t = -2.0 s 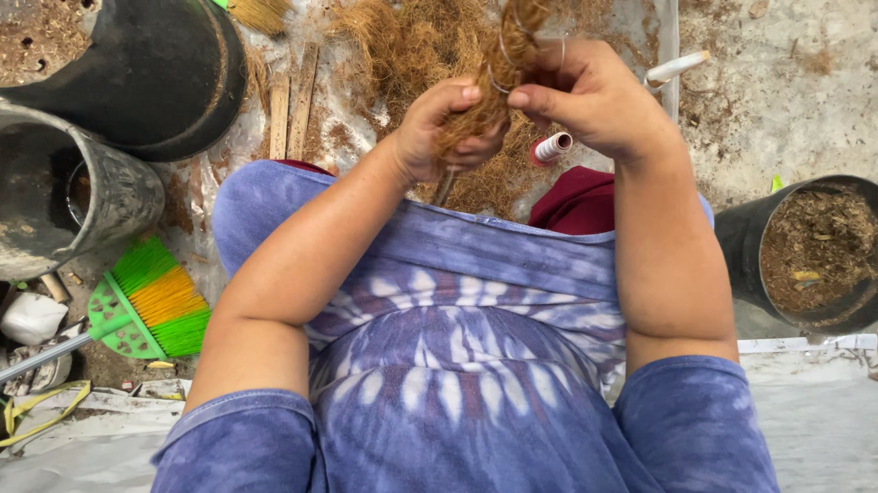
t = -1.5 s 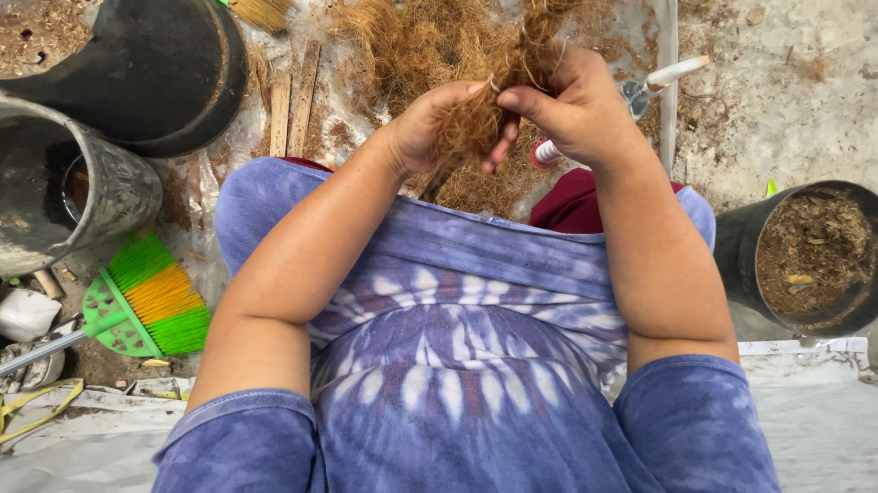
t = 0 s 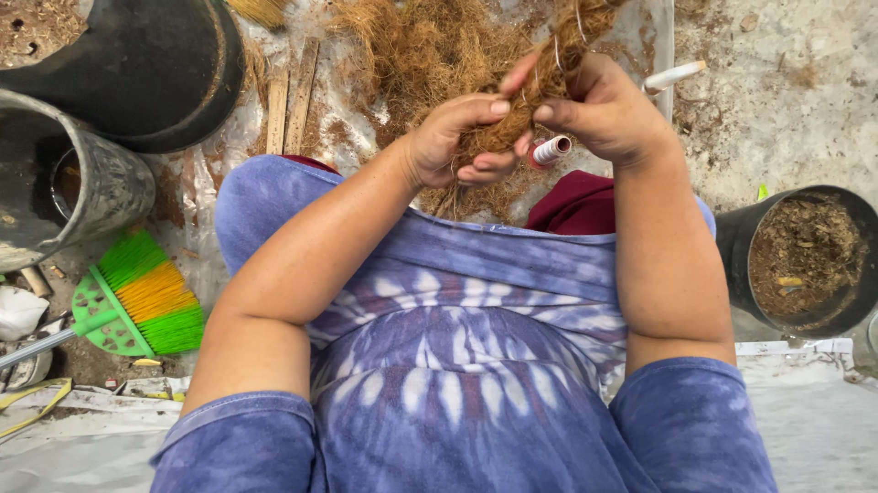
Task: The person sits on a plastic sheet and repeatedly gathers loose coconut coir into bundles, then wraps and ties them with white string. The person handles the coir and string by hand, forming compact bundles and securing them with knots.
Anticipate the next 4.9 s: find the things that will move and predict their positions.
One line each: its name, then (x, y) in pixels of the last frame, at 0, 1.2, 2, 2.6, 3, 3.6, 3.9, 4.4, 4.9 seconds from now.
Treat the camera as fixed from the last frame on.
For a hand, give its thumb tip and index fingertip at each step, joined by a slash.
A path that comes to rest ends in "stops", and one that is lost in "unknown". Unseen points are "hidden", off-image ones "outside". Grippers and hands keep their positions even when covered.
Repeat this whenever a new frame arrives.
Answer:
coir-wrapped wooden stick: (530, 90) (491, 58) (522, 57) (514, 58) (497, 50) (522, 86) (518, 54) (503, 62) (519, 82)
white string: (530, 107) (517, 51) (521, 54) (517, 69) (515, 57) (519, 91) (515, 59) (513, 74) (513, 92)
left hand: (506, 97)/(521, 149) (493, 69)/(505, 59) (507, 86)/(512, 65) (504, 84)/(504, 68) (487, 62)/(506, 57) (502, 77)/(525, 103) (503, 81)/(511, 66) (491, 70)/(509, 78) (500, 74)/(513, 107)
right hand: (540, 114)/(515, 83) (532, 69)/(530, 50) (520, 66)/(534, 36) (527, 80)/(562, 44) (531, 82)/(540, 63) (521, 104)/(525, 74) (511, 69)/(528, 35) (516, 87)/(519, 42) (520, 105)/(519, 71)

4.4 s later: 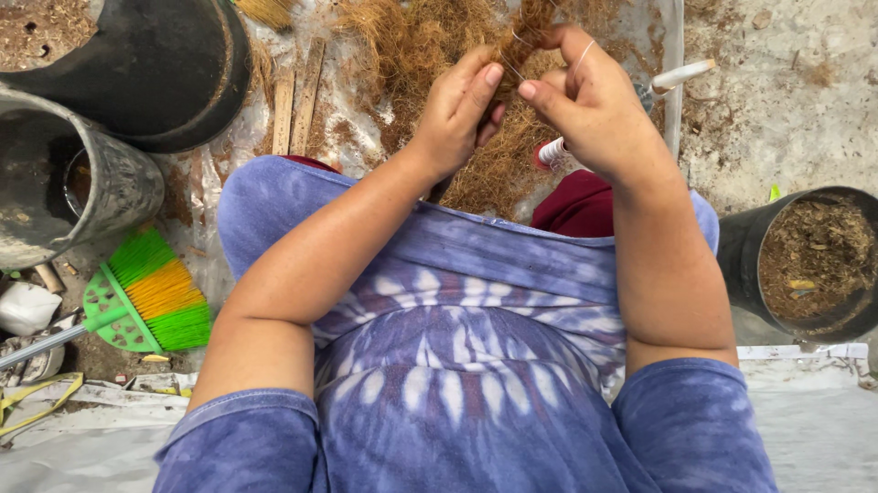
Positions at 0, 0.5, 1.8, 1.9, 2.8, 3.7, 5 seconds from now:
coir-wrapped wooden stick: (508, 62) (524, 82) (524, 86) (531, 66) (514, 85) (507, 53) (500, 51)
white string: (517, 74) (517, 92) (517, 95) (548, 44) (514, 94) (517, 65) (520, 66)
left hand: (496, 70)/(514, 78) (505, 74)/(518, 107) (496, 81)/(519, 118) (500, 83)/(525, 89) (488, 76)/(507, 124) (497, 71)/(501, 61) (497, 72)/(502, 63)
right hand: (521, 87)/(524, 42) (524, 105)/(523, 71) (513, 106)/(523, 69) (523, 87)/(536, 54) (525, 106)/(503, 43) (530, 72)/(555, 35) (534, 79)/(555, 40)

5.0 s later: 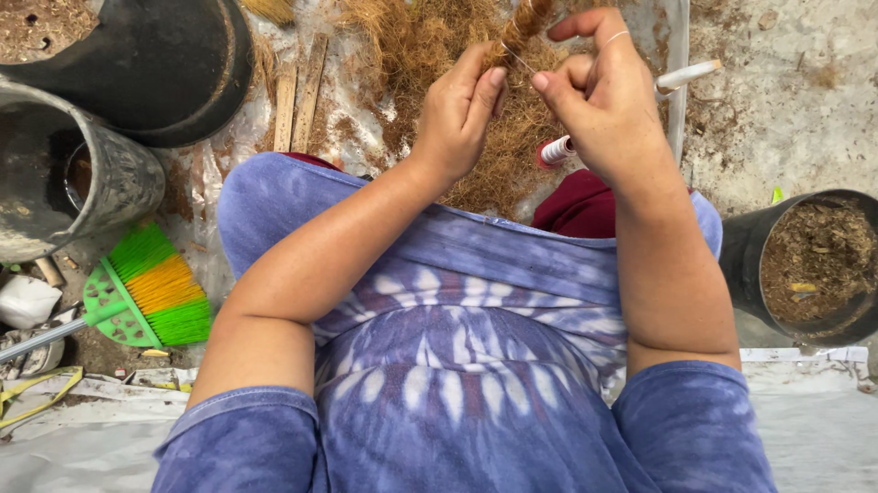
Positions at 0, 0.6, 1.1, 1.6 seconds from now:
coir-wrapped wooden stick: (505, 51) (534, 80) (540, 50) (492, 41)
white string: (525, 66) (530, 89) (551, 37) (512, 51)
left hand: (502, 72)/(507, 62) (510, 75)/(530, 121) (518, 83)/(525, 56) (494, 52)/(498, 41)
right hand: (539, 79)/(561, 40) (533, 99)/(538, 61) (523, 64)/(549, 34) (528, 74)/(537, 64)

